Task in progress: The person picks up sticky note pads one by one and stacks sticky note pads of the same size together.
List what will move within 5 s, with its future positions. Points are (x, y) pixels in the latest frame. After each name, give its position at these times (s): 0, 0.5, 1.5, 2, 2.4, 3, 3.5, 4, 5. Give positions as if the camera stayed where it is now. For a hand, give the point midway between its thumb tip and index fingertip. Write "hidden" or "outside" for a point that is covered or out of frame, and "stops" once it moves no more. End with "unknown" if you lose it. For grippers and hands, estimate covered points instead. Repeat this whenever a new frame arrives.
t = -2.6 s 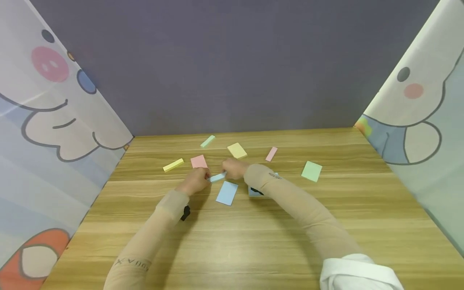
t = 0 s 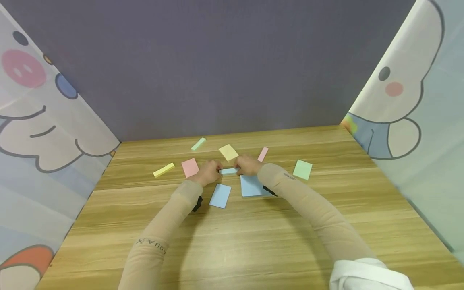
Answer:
right hand: (234, 174) (234, 174) (234, 173) (240, 163) (247, 161) (255, 160) (258, 160) stops

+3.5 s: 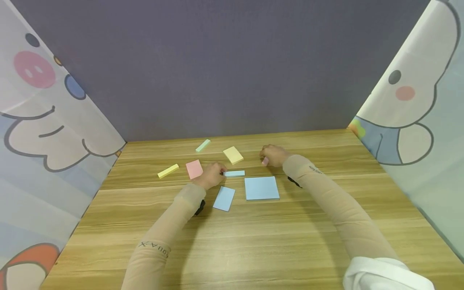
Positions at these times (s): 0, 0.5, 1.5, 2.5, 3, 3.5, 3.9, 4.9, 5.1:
narrow pink sticky note pad: (268, 159) (267, 158) (267, 159) (266, 160) (266, 159) (264, 158) (260, 160) (252, 163) (250, 165)
right hand: (262, 163) (264, 164) (264, 163) (266, 163) (265, 163) (265, 161) (262, 163) (253, 167) (249, 168)

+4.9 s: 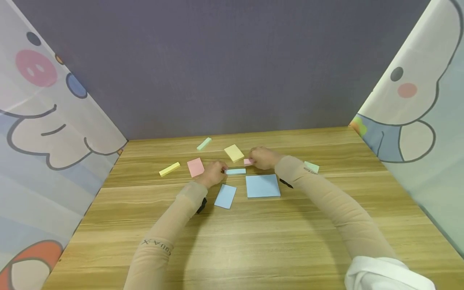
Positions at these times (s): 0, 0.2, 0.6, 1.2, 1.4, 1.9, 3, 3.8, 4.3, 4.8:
narrow pink sticky note pad: (253, 161) (251, 163) (250, 165) (246, 166) (244, 165) (239, 168) (235, 170) stops
right hand: (254, 165) (250, 166) (248, 168) (244, 169) (243, 169) (239, 171) (234, 173) (236, 174) (238, 172) (246, 172)

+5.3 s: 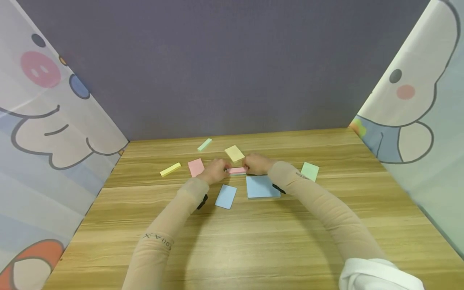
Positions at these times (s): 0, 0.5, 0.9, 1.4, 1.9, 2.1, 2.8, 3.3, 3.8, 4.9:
left hand: (229, 173) (229, 174) (228, 172) (226, 173) (226, 173) (225, 174) (225, 174) (224, 175) (223, 176) (207, 164)

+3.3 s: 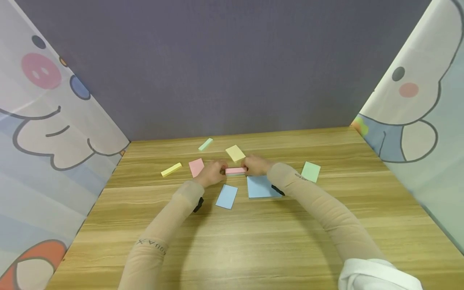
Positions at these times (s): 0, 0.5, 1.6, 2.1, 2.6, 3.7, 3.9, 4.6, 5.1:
left hand: (225, 175) (223, 176) (208, 165) (192, 161) (182, 160) (170, 169) (171, 169) (173, 170) (174, 167)

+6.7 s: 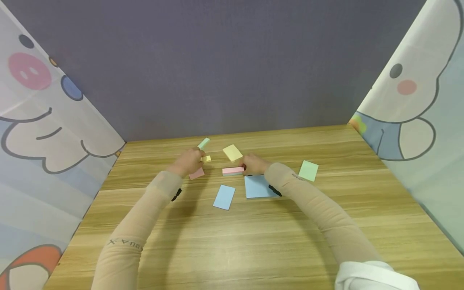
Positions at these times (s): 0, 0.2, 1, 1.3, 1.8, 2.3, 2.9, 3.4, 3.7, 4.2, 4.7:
narrow yellow sticky note pad: (201, 160) (209, 161) (220, 166) (224, 167) (229, 168) (232, 168) stops
left hand: (201, 161) (209, 162) (221, 165) (226, 167) (231, 169) (234, 169) (237, 169) (237, 170) (237, 170) (236, 170) (222, 166)

